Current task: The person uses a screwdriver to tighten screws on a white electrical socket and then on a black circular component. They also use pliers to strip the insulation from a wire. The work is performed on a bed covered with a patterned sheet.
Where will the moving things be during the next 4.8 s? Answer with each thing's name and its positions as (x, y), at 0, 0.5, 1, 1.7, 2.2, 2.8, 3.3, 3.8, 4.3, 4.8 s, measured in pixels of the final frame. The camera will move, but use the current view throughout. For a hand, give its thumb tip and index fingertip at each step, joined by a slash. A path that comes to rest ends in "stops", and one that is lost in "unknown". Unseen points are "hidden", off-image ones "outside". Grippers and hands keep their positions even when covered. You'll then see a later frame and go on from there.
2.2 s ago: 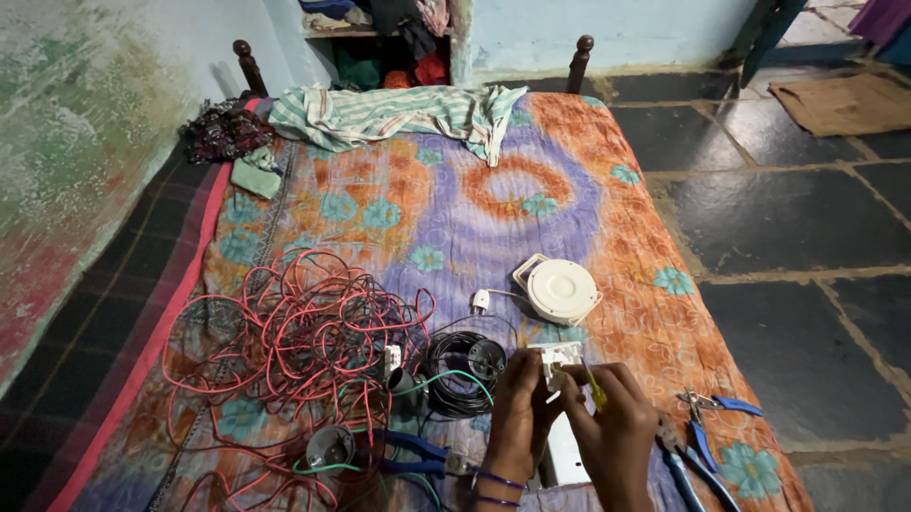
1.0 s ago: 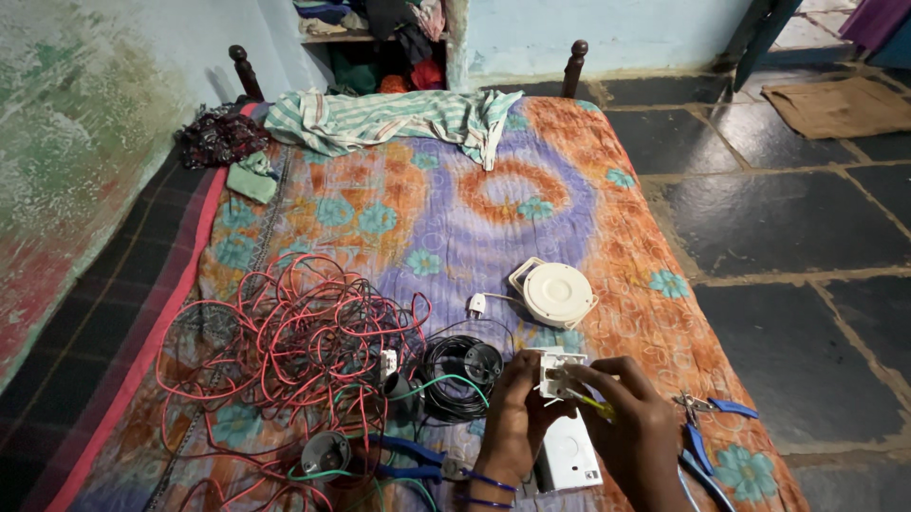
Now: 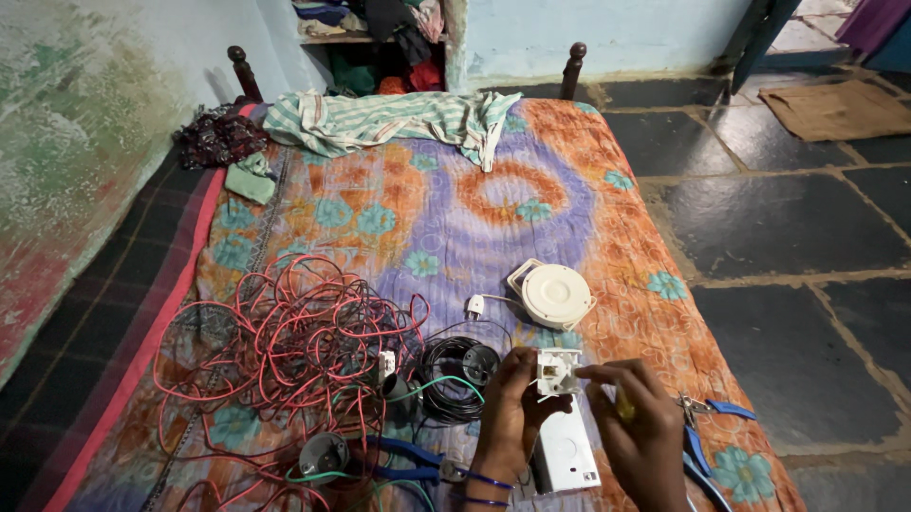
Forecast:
white electrical socket: (557, 373) (549, 373) (554, 378) (542, 356) (594, 368) (630, 384) (596, 351) (540, 354) (541, 358) (545, 365)
yellow screwdriver: (621, 400) (613, 401) (600, 417) (595, 401) hidden hidden (608, 382) (576, 382) (599, 380) (586, 387)
left hand: (528, 352)/(542, 360) (516, 352)/(531, 359) (521, 357)/(538, 358) (545, 360)/(531, 347) (624, 390)/(588, 373) (658, 414)/(638, 400) (599, 362)/(588, 346) (514, 333)/(530, 341) (516, 334)/(532, 335) (519, 336)/(532, 349)
right hand: (591, 389)/(585, 372) (614, 410)/(607, 387) (590, 422)/(586, 399) (599, 413)/(595, 390) (626, 400)/(613, 400) (661, 395)/(622, 371) (616, 387)/(613, 380) (570, 391)/(573, 372) (606, 393)/(621, 372) (586, 395)/(593, 390)

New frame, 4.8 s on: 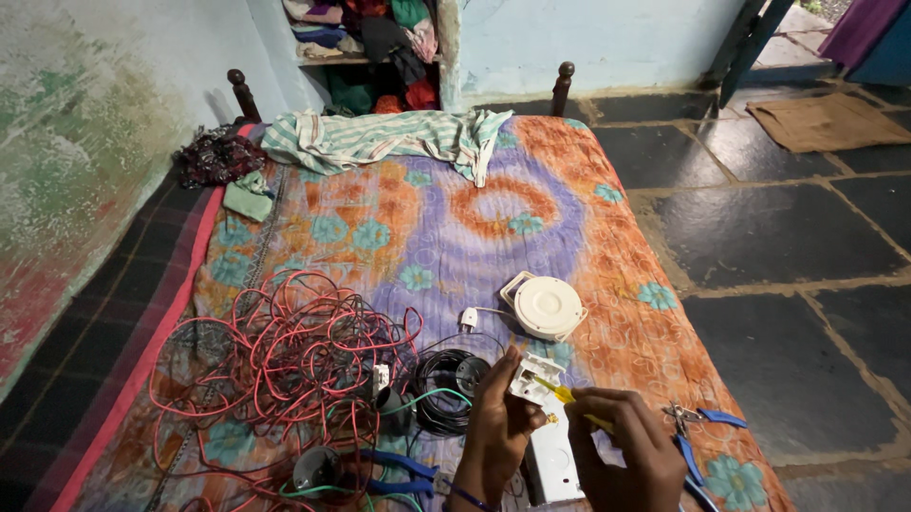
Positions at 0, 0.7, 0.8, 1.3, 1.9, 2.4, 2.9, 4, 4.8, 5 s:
white electrical socket: (535, 380) (511, 371) (506, 368) (493, 351) (511, 331) (506, 348) (496, 391) (481, 397) (488, 411) (488, 410)
yellow screwdriver: (572, 400) (530, 393) (521, 387) (514, 372) (536, 367) (530, 379) (620, 395) (555, 409) (575, 404) (576, 402)
left hand: (509, 351)/(523, 364) (495, 346)/(500, 360) (494, 342)/(497, 356) (478, 334)/(482, 340) (502, 313)/(508, 310) (502, 321)/(508, 328) (480, 368)/(501, 379) (481, 383)/(487, 381) (483, 398)/(494, 394) (484, 395)/(493, 392)
right hand: (573, 408)/(579, 402) (526, 400)/(532, 387) (522, 400)/(528, 388) (510, 382)/(519, 362) (525, 364)/(537, 357) (524, 394)/(535, 379) (595, 407)/(598, 417) (554, 428)/(561, 420) (550, 413)/(558, 409) (551, 409)/(555, 409)

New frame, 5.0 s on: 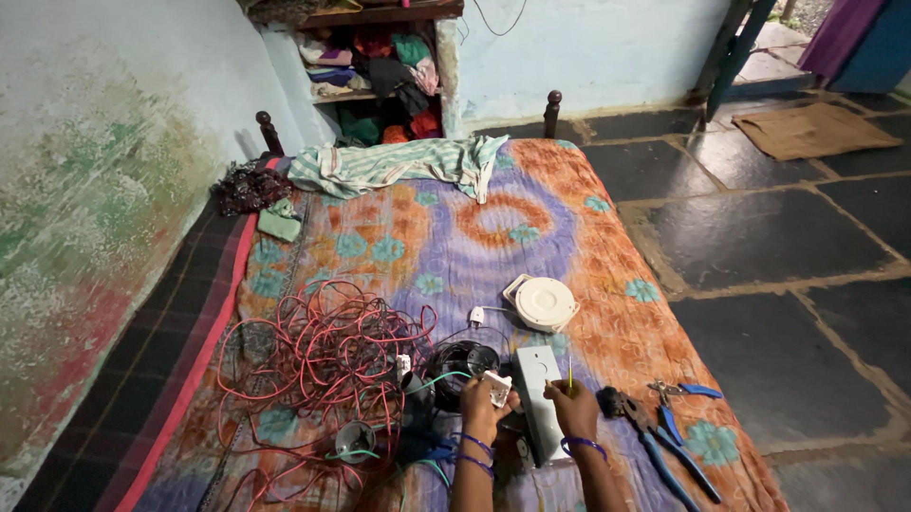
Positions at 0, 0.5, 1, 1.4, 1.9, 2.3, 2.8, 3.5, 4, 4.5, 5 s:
white electrical socket: (495, 388) (496, 382) (502, 370) (507, 370) (510, 368) (515, 369) (515, 367) (512, 368) (509, 368) (508, 390) (546, 404)
yellow screwdriver: (571, 377) (579, 374) (579, 364) (575, 363) (574, 362) (561, 364) (551, 360) (564, 360) (530, 358) (627, 367) (657, 407)
small brass terminal piece: (548, 384) (552, 378) (545, 364) (544, 365) (538, 363) (530, 364) hidden hidden hidden hidden hidden
left hand: (491, 375)/(499, 373) (487, 372)/(499, 371) (488, 367)/(496, 355) (495, 365)/(499, 356) (498, 363)/(500, 360) (501, 365)/(502, 358) (507, 363)/(505, 358) (499, 364)/(502, 359) (496, 364)/(498, 362) (495, 382)/(504, 385) (538, 394)/(544, 402)
right hand: (549, 384)/(553, 385) (553, 378)/(554, 377) (556, 375)/(552, 362) (550, 369)/(545, 363) (547, 367)/(546, 361) (538, 367)/(540, 359) (532, 368)/(535, 359) (544, 363)/(546, 355) (518, 368)/(527, 366) (598, 362)/(599, 368) (624, 399)/(615, 399)

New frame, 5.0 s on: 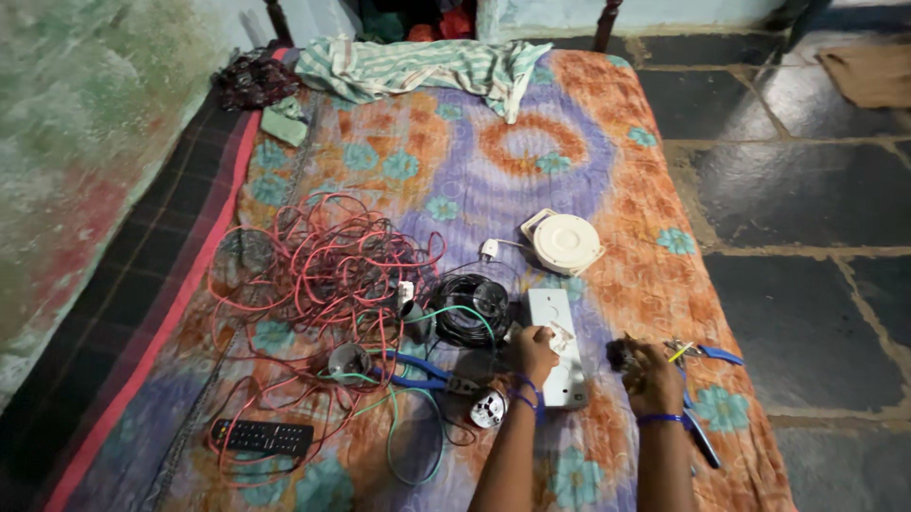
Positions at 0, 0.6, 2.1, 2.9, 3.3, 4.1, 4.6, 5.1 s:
yellow screwdriver: (676, 356) (655, 350) (607, 345) (626, 381) (637, 334) (625, 334) (651, 324) (602, 286)
black circular component: (349, 364) (349, 364) (355, 355) (509, 333) (609, 318) (599, 330) stops
black circular component: (490, 299) (490, 299) (490, 299) (490, 299) (490, 299) (497, 289) (502, 263) (561, 268)
left hand: (550, 328)/(555, 336) (558, 330)/(541, 328) (350, 346)/(340, 349) (464, 288)/(454, 283) (601, 307)/(589, 303) (492, 280)/(487, 278) (490, 256)/(483, 252) (541, 262)/(537, 260)
right hand: (642, 344)/(632, 342) (621, 340)/(610, 338) (571, 352)/(573, 332) (601, 390)/(611, 390) (612, 330)/(611, 327) (601, 336)/(604, 337) (624, 326)/(632, 325) (569, 285)/(569, 277)

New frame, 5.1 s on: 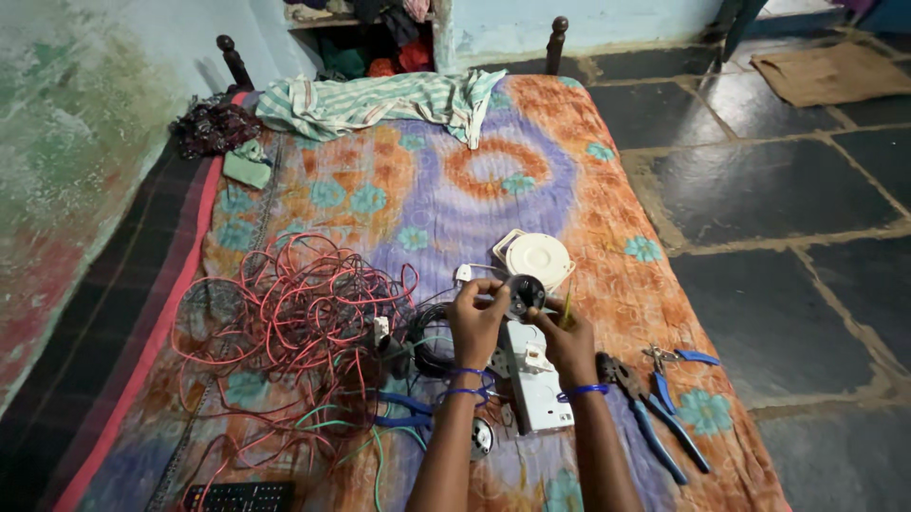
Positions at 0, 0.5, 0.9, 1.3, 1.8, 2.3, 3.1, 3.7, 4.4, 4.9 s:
yellow screwdriver: (567, 309) (536, 316) (535, 333) (524, 340) (526, 341) (525, 340) (528, 341) (523, 340) (522, 334) (532, 309)
black circular component: (524, 294) (490, 321) (471, 314) (477, 315) (483, 317) (486, 318) (489, 322) (488, 322) (493, 319) (490, 306)
left hand: (504, 291)/(500, 289) (467, 296)/(485, 300) (449, 287)/(463, 302) (454, 283)/(464, 304) (459, 281)/(463, 310) (463, 284)/(472, 301) (470, 284)/(472, 310) (474, 282)/(469, 308) (477, 281)/(467, 311) (466, 271)/(472, 293)
right hand: (534, 310)/(534, 302) (515, 326)/(527, 318) (534, 346)/(531, 323) (512, 348)/(507, 330) (513, 346)/(509, 329) (515, 347)/(508, 328) (512, 343)/(510, 330) (509, 344)/(504, 330) (516, 344)/(513, 327) (503, 317)/(511, 314)

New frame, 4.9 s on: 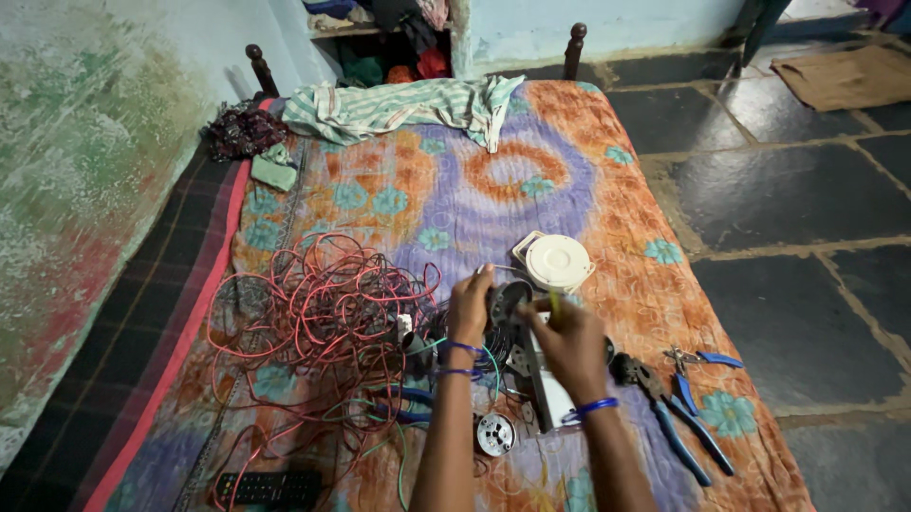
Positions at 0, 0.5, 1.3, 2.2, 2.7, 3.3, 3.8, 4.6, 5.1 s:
right hand: (527, 311)/(534, 308) (526, 301)/(534, 296) (528, 314)/(545, 295) (568, 313)/(581, 293) (561, 309)/(577, 295) (559, 307)/(567, 297) (549, 314)/(563, 311) (554, 312)/(561, 306) (556, 304)/(564, 304)

